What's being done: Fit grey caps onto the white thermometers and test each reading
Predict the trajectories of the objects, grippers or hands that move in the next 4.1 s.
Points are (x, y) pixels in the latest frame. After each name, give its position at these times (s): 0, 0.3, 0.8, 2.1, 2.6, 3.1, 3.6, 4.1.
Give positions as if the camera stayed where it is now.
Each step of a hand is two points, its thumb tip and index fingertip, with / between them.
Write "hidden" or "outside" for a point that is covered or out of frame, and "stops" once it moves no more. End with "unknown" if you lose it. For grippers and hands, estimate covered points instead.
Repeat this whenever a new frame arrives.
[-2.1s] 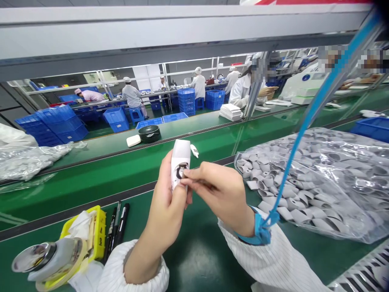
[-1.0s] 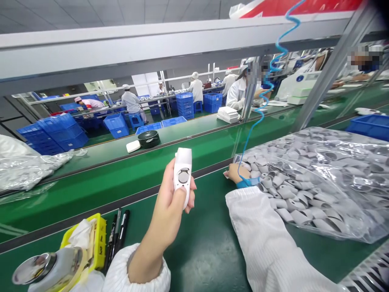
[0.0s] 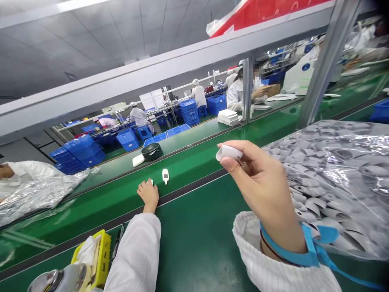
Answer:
white thermometer: (151, 182) (142, 190) stops
white thermometer: (165, 175) (164, 176) (128, 191) (181, 207) (181, 207) (180, 209) (182, 208) (184, 207)
grey probe cap: (229, 153) (232, 153) (211, 159) (172, 181) (172, 181) (185, 172) (176, 178) (177, 177)
left hand: (157, 184)/(151, 181) (164, 177)/(160, 176) (154, 169)/(159, 167) (179, 215)/(166, 173) stops
right hand: (218, 154)/(217, 157) (220, 154)/(219, 156) (200, 159)/(199, 154) (174, 180)/(165, 171) (174, 179)/(165, 171) (184, 163)/(182, 159) (174, 178)/(170, 168) (173, 177)/(171, 168)

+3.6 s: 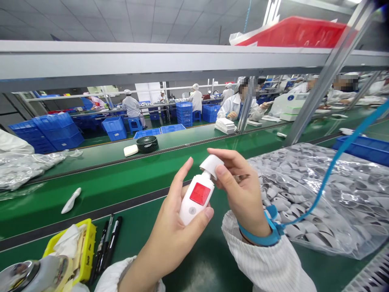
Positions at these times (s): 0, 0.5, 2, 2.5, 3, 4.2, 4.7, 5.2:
white thermometer: (197, 199) (198, 198) (216, 205) (192, 205) (197, 209) hidden outside hidden
grey probe cap: (212, 165) (213, 165) (236, 180) (231, 161) (208, 183) hidden hidden hidden
left hand: (213, 201)/(188, 161) (213, 201)/(188, 160) (227, 217)/(199, 166) (209, 211)/(179, 166) (211, 219)/(189, 167) unknown
right hand: (211, 165)/(204, 155) (211, 164)/(204, 156) (213, 169)/(217, 184) (230, 153)/(225, 154) (208, 178)/(194, 179) unknown

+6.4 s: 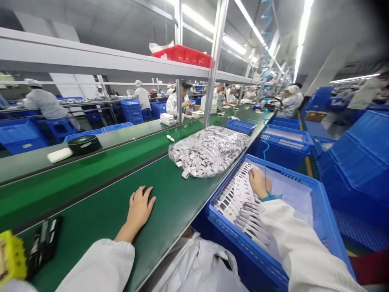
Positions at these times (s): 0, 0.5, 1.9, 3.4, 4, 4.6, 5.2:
white thermometer: (171, 138) (171, 138) hidden (113, 152) (120, 155) (121, 153) (127, 148)
grey probe cap: hidden hidden hidden (131, 127) (124, 131) (122, 134) (129, 132)
left hand: (153, 197)/(151, 188) (143, 191)/(141, 183) (145, 184)/(145, 178) (114, 145)/(116, 144) (128, 145)/(121, 148) (126, 147)/(121, 146) (134, 148)/(138, 158)
right hand: (244, 174)/(248, 171) (190, 175)/(192, 167) unknown

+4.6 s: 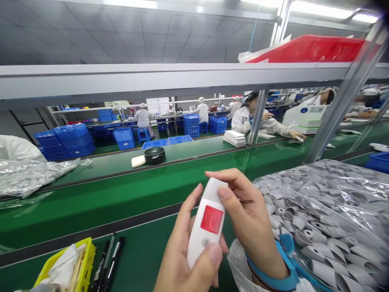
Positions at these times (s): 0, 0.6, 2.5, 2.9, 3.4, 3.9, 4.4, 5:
white thermometer: (208, 227) (219, 222) (212, 225) (211, 222) (183, 208) (173, 206) (169, 213) (180, 219)
grey probe cap: (215, 190) (224, 187) (218, 192) (216, 190) (188, 182) (172, 179) (174, 183) (184, 185)
thin tape-wrapped pry tool: (257, 194) (257, 192) (238, 182) (244, 174) (214, 187) (187, 199) (190, 203) (224, 230)
silver coin battery: hidden hidden hidden hidden hidden (176, 205) (169, 207) (192, 205)
left hand: (223, 227)/(197, 189) (236, 230)/(225, 230) (224, 221)/(227, 222) (223, 222)/(223, 213) (189, 200)/(187, 202) (169, 196)/(176, 188) (170, 196)/(179, 194) (184, 221)/(172, 178)
right hand: (216, 182)/(205, 178) (223, 175)/(215, 175) (239, 154)/(220, 155) (227, 165)/(209, 169) (213, 173)/(205, 192) (188, 197)/(198, 219) (180, 206)/(181, 208) (195, 205)/(192, 210)

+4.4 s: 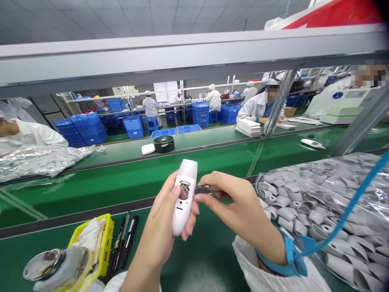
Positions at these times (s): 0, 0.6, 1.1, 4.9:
white thermometer: (184, 197) (195, 202) (191, 192) (176, 179)
grey probe cap: (188, 169) (199, 171) (193, 170) hidden
thin tape-wrapped pry tool: (205, 189) (247, 217) (210, 220) hidden
silver coin battery: (184, 191) (210, 190) (193, 197) hidden
left hand: (185, 181)/(193, 180) (200, 206)/(186, 164) (197, 199)/(180, 161) (240, 240)/(244, 254)
right hand: (196, 191)/(196, 193) (212, 191)/(211, 194) (191, 201)/(197, 211) unknown

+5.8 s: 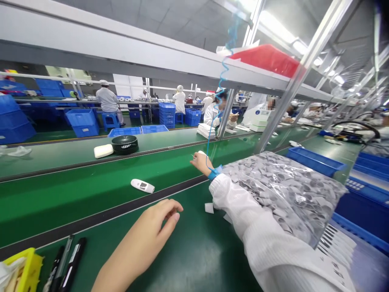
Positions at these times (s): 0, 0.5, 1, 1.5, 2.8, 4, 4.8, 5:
white thermometer: (202, 153) (199, 155) (164, 172) (144, 206) (171, 213) (180, 223) (170, 215) (170, 213)
grey probe cap: hidden hidden hidden (206, 173) (179, 178) (188, 184) (177, 185) (176, 184)
left hand: (179, 210)/(184, 215) (170, 207)/(178, 203) (150, 193)/(146, 174) (164, 196)/(158, 190) (185, 210)/(160, 177) (199, 229)/(182, 199) (184, 213)/(176, 224) (184, 213)/(173, 224)
right hand: (189, 160)/(192, 158) (199, 160)/(202, 157) (176, 164)/(178, 165) (195, 172)/(195, 161) (178, 172)/(171, 165) (186, 175)/(177, 174) (175, 177)/(167, 175) (175, 177)/(168, 174)

